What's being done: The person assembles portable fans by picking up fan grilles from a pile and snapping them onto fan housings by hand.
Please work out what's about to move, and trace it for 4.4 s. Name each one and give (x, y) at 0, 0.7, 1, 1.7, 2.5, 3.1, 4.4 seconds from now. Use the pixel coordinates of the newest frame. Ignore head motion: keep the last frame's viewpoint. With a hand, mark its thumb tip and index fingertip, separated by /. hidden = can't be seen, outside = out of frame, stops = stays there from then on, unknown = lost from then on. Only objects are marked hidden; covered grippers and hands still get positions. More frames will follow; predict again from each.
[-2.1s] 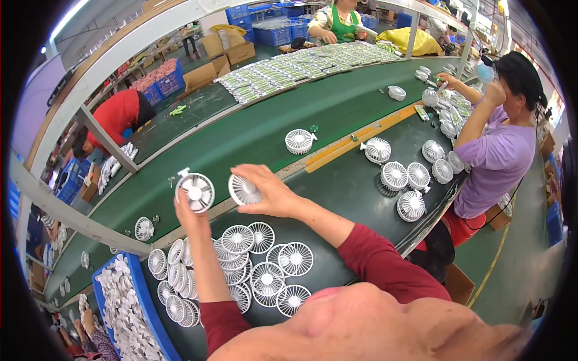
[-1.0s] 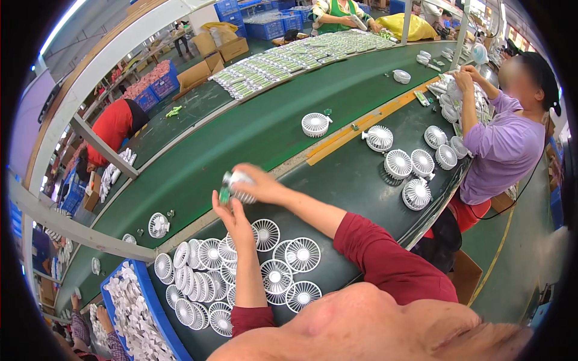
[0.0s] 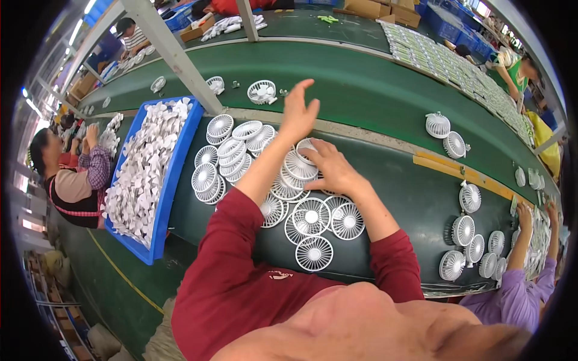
white fan housing: (262, 92) (275, 100) (292, 113) (375, 148) (424, 135) (493, 165) (493, 165)
round white fan grille: (308, 152) (315, 159) (337, 136) (388, 153) (420, 134) (493, 163) (493, 163)
white fan housing: (214, 86) (214, 86) (214, 86) (214, 86) (214, 86) (214, 86) (338, 123)
round white fan grille: (333, 182) (333, 182) (333, 182) (333, 182) (333, 182) (333, 178) (370, 131)
left hand: (312, 103)/(307, 83) (263, 86)/(262, 83) (279, 98)/(283, 94) (309, 119)/(307, 107) (313, 122)/(297, 104) (306, 120)/(296, 99) (305, 102)/(312, 101)
right hand: (307, 186)/(303, 151) (307, 173)/(313, 148) (309, 151)/(334, 109) (319, 133)/(316, 115) (364, 124)/(388, 107) (329, 183)/(329, 161) (322, 145)/(342, 104)

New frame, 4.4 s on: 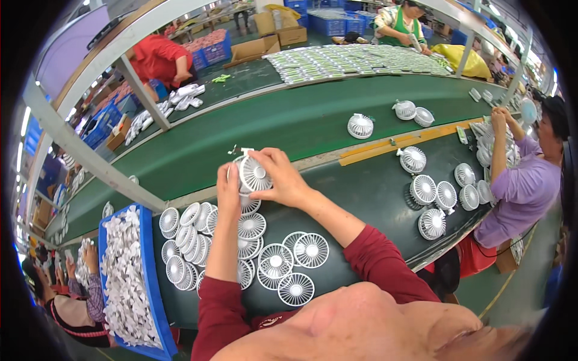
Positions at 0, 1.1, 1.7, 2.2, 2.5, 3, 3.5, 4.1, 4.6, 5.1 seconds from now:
white fan housing: (247, 174) (319, 148) (369, 117) stops
round white fan grille: (256, 173) (326, 147) (370, 115) stops
round white fan grille: (248, 202) (248, 202) (248, 202) (262, 206) (261, 205) (275, 178) (274, 178) hidden hidden (274, 178)
left hand: (226, 165)/(232, 161) (261, 174)/(252, 159) (248, 177)/(245, 166) (247, 177)/(243, 170) (248, 178)/(247, 173) (259, 185)/(256, 182) (261, 188)/(258, 183) unknown
right hand: (254, 195)/(252, 152) (285, 158)/(300, 130) (258, 228)/(248, 202) (247, 224)/(244, 196) (249, 223)/(245, 195) (261, 193)/(263, 175) (263, 194)/(263, 173) unknown

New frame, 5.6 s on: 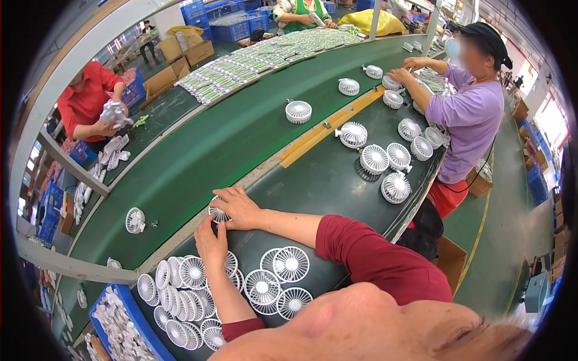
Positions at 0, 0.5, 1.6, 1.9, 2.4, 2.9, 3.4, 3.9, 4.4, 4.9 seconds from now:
white fan housing: (135, 220) (135, 220) (135, 220) (135, 220) (163, 207) (204, 215) (193, 227) (232, 165) (258, 148) (258, 148)
round white fan grille: (220, 209) (225, 203) (230, 196) (225, 201) (221, 206) (199, 219) (192, 225) (235, 161) (258, 145) (258, 145)
white fan housing: (114, 264) (114, 264) (114, 264) (114, 264) (114, 264) (114, 264) (114, 264) (114, 264) (148, 238) (158, 218)
round white fan grille: (228, 264) (228, 264) (228, 264) (228, 264) (228, 264) (228, 264) (228, 264) (228, 264) (214, 269) (209, 241)
left hand: (220, 224)/(211, 217) (221, 224)/(212, 217) (219, 213)/(212, 207) (182, 197)/(178, 184) (156, 199)/(153, 192) (173, 220)/(185, 205) (191, 231)/(181, 220) (196, 210)/(183, 199) (142, 242)/(138, 242) (139, 222)/(145, 215)
right hand: (221, 225)/(212, 205) (223, 218)/(215, 196) (225, 214)/(217, 194) (222, 216)/(215, 194) (220, 219)/(213, 196) (203, 237)/(188, 207) (198, 225)/(184, 210) (227, 168)/(228, 152) (226, 276)/(203, 258) (214, 260)/(193, 232)

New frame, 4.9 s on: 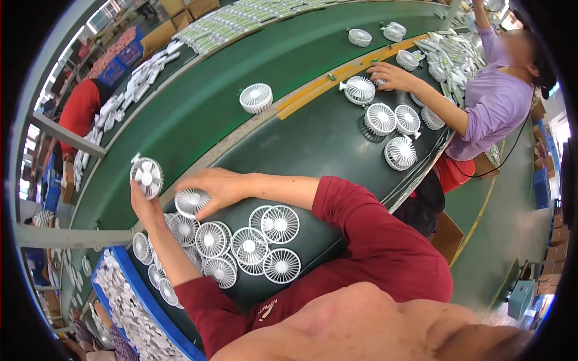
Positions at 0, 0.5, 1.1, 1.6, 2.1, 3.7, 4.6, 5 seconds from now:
white fan housing: (146, 177) (183, 189) (183, 193) (214, 116) (284, 57) stops
round white fan grille: (192, 200) (187, 189) (192, 191) (216, 111) (284, 54) stops
left hand: (129, 182)/(136, 173) (160, 187)/(171, 169) (183, 183)/(168, 178) (176, 189)/(174, 178) (166, 226)/(165, 215) (144, 316)/(142, 316) (222, 316)/(235, 301) (230, 307)/(242, 293)
right hand: (201, 218)/(181, 189) (190, 209)/(171, 172) (184, 172)/(180, 174) (239, 107)/(244, 104) (245, 97)/(247, 94) (239, 117)/(240, 116) (236, 124)/(237, 123) (237, 125)/(237, 125)

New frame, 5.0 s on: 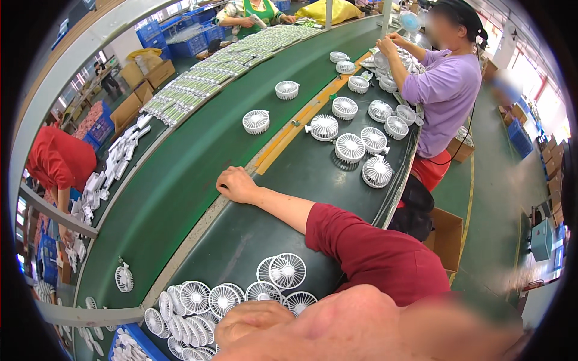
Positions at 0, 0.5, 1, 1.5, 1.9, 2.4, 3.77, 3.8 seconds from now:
left hand: (263, 348)/(270, 333) (265, 352)/(270, 335) (268, 354)/(270, 335) (268, 357)/(270, 335) (261, 359)/(268, 339) outside/(256, 347) stops

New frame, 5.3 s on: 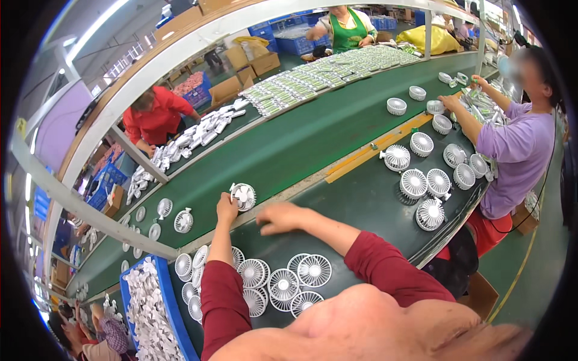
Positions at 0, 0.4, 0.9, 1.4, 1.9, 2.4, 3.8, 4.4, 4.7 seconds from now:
white fan housing: (242, 197) (213, 222) (209, 217) (225, 219) (235, 224) (231, 221) stops
round white fan grille: (284, 284) (284, 284) (270, 267) (244, 232) (235, 225) (231, 220) stops
left hand: (238, 194)/(231, 192) (197, 225)/(203, 215) (182, 232)/(190, 211) (198, 222)/(205, 206) (218, 219)/(229, 207) (221, 225)/(221, 214) (214, 222)/(216, 211) stops
right hand: (269, 223)/(267, 214) (307, 297)/(273, 273) (291, 281)/(274, 265) (255, 236)/(249, 225) (235, 243)/(227, 205) (232, 232)/(226, 206) (224, 234)/(221, 208) stops

